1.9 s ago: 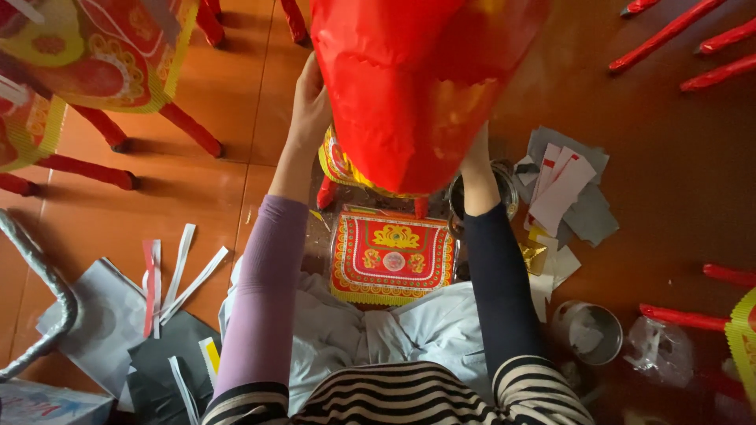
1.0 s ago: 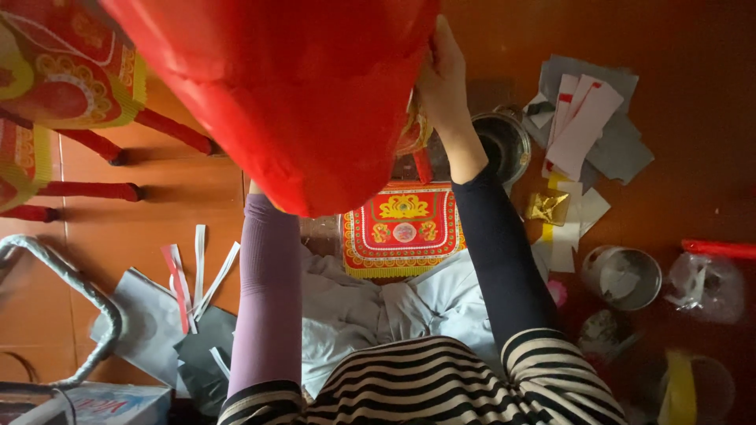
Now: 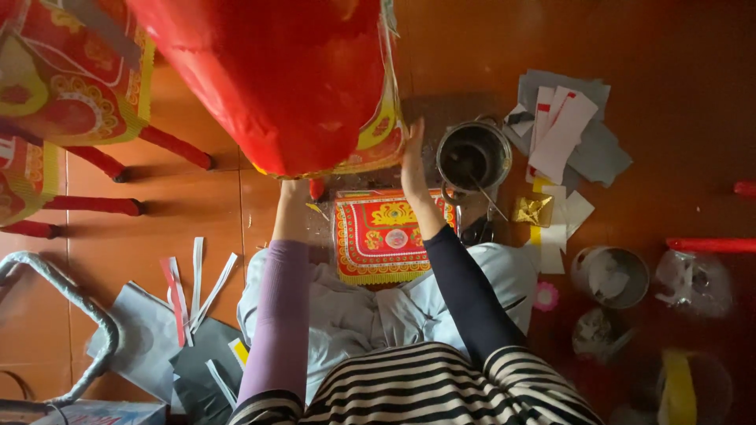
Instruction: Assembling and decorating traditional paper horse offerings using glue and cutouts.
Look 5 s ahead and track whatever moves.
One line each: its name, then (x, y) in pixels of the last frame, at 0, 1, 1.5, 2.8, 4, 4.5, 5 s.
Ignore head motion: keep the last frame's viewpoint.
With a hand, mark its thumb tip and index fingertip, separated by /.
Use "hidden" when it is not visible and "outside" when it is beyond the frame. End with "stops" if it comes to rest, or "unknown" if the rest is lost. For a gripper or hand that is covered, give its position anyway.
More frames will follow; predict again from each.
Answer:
red paper horse: (313, 89) (341, 69) (335, 93) (335, 93) (341, 74) (342, 70) (344, 63)
glue swab stick: (488, 198) (488, 198) hidden (445, 208) (460, 103) (449, 52) (430, 88)
left hand: (295, 139)/(305, 139) (410, 126)/(411, 89) (323, 182)/(307, 187) (291, 149)/(280, 101) (333, 84)/(341, 69) (337, 86)/(347, 73) (334, 81)/(345, 67)
right hand: (408, 139)/(418, 113) (413, 131)/(414, 110) (440, 114)/(427, 100) (452, 218)/(449, 215) (502, 158)/(496, 145) (503, 98)/(494, 93) (479, 104)/(463, 101)

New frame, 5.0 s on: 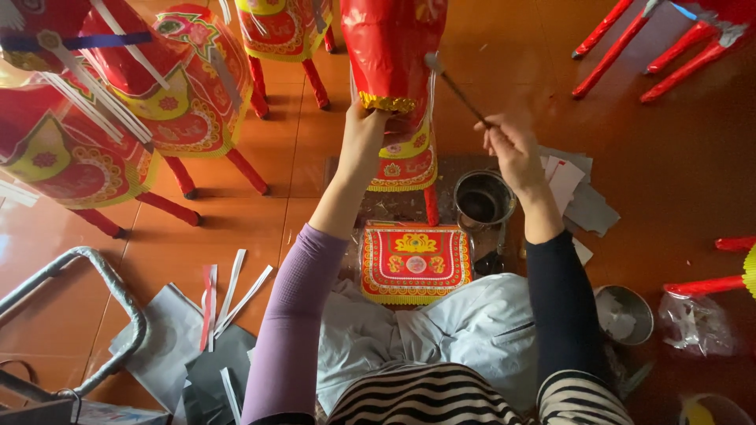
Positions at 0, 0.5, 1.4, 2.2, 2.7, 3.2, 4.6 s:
red paper horse: (396, 92) (394, 97) (391, 108) (393, 102) (393, 99) (391, 100) (401, 110)
glue swab stick: (461, 94) (471, 16) (452, 58) hidden hidden (532, 26) (483, 217)
left hand: (390, 99)/(398, 91) (391, 98)/(402, 95) (393, 104)/(406, 103) (395, 108)/(407, 107) (395, 109)/(407, 108) (393, 107)/(404, 104) (357, 95)/(358, 73)
right hand: (493, 123)/(481, 123) (528, 41)/(515, 37) (529, 52)/(524, 45) (584, 59)/(571, 59) (544, 28)/(534, 31) (561, 46)/(548, 37) (496, 240)/(488, 234)

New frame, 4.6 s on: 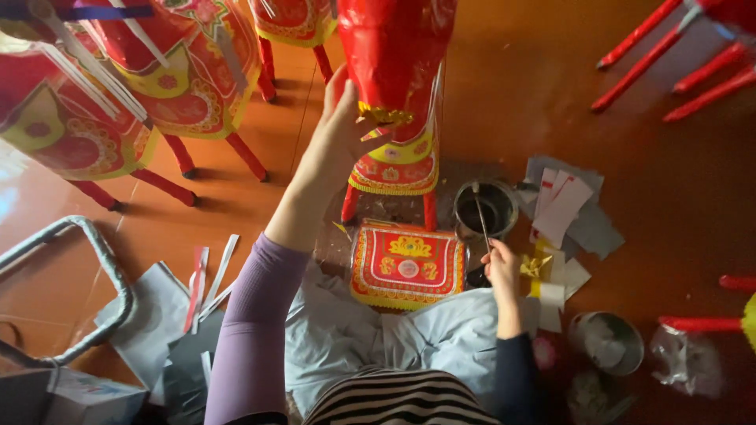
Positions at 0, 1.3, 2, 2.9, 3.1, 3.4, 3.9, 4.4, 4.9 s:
red paper horse: (396, 100) (384, 102) (385, 105) (383, 108) (381, 108) (373, 114) (371, 106) (369, 112) (362, 109)
glue swab stick: (482, 221) (376, 166) (400, 158) (400, 146) (398, 159) (464, 204) (458, 226) (439, 145) (421, 121)
left hand: (344, 80)/(353, 57) (312, 87)/(370, 88) (303, 86)/(362, 90) (304, 92)/(346, 85) (343, 116)/(354, 80) (332, 109)/(327, 78) (333, 111)/(328, 81) (335, 134)/(354, 139) (322, 136)/(345, 139)
right hand: (492, 246)/(486, 239) (373, 218)/(374, 202) (405, 212)/(397, 195) (384, 198)/(385, 188) (398, 206)/(397, 201) (468, 228)/(472, 220) (475, 240)/(471, 233) (456, 193)/(451, 179) (437, 163)/(437, 146)

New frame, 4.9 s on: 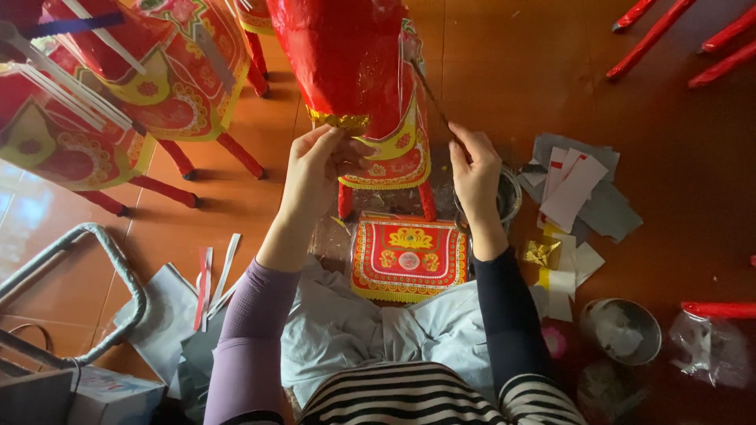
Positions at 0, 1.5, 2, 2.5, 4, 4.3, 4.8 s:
red paper horse: (372, 94) (403, 108) (391, 109) (387, 116) stops
glue swab stick: (433, 100) hidden hidden hidden hidden hidden (497, 204)
folded white paper sheet: (558, 302) (558, 302) (558, 302) (558, 302) (558, 302) (558, 302) (557, 282)
left hand: (334, 127)/(358, 127) (358, 222)/(358, 210) (353, 219)/(353, 208) (341, 222)/(339, 214) (345, 256)/(346, 250) (409, 276)/(413, 268) (452, 342)/(469, 330)

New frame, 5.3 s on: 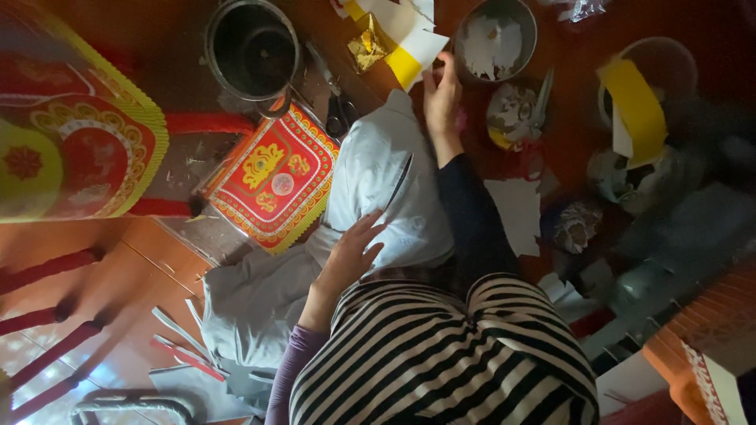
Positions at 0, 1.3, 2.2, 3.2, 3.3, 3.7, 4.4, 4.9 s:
black-handled pinking shears: (335, 100) (335, 100) (338, 88) (366, 227) (361, 248) (315, 272) (311, 270) (305, 273)
folded white paper sheet: (419, 61) (290, 215) (237, 224) (220, 263) (221, 265) (220, 267) (217, 270) (213, 268)
left hand: (382, 247)/(386, 226) (276, 208)/(291, 186) (264, 240)/(246, 228) (225, 277)/(205, 265) (223, 278)/(202, 267) (226, 280)/(205, 270) (223, 281)/(204, 271) (233, 277)/(208, 269)
right hand: (428, 70)/(439, 55) (335, 245)/(332, 240) (345, 83)/(347, 59) (357, 227)/(354, 225) (363, 246)/(358, 238) (343, 291)/(309, 252) (346, 281)/(309, 254) (338, 280)/(311, 256)

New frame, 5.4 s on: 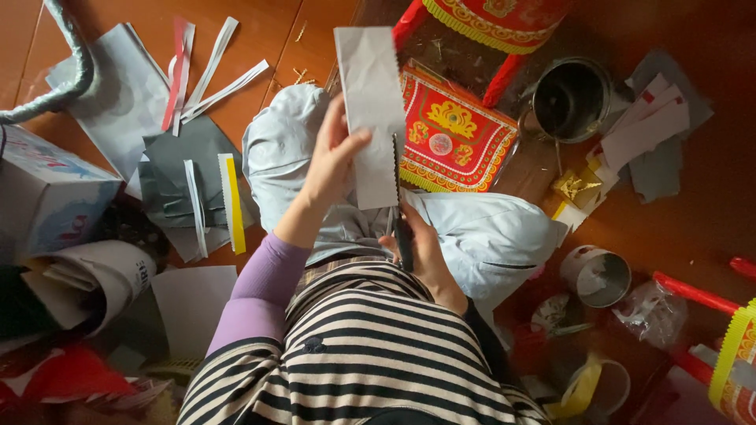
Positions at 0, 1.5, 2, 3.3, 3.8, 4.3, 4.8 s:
black-handled pinking shears: (399, 213) (422, 192) (412, 201) (400, 198) (423, 191) (547, 268) (572, 249)
folded white paper sheet: (372, 116) (405, 166) (389, 184) (387, 208) (399, 190) (545, 250) (570, 240)
zigzag purple-and-white paper strip: hidden hidden hidden hidden (355, 170) (403, 165) (431, 177)
left hand: (368, 132)/(358, 86) (405, 175)/(396, 129) (383, 174)/(394, 144) (402, 185)/(424, 189) (358, 172)/(371, 168) (403, 164)/(414, 161) (431, 174)/(445, 171)
right hand: (379, 239)/(394, 197) (396, 215)/(409, 169) (392, 226)/(404, 182) (393, 235)/(394, 201) (404, 212)/(414, 187) (532, 268)/(561, 264) (568, 252)/(588, 245)

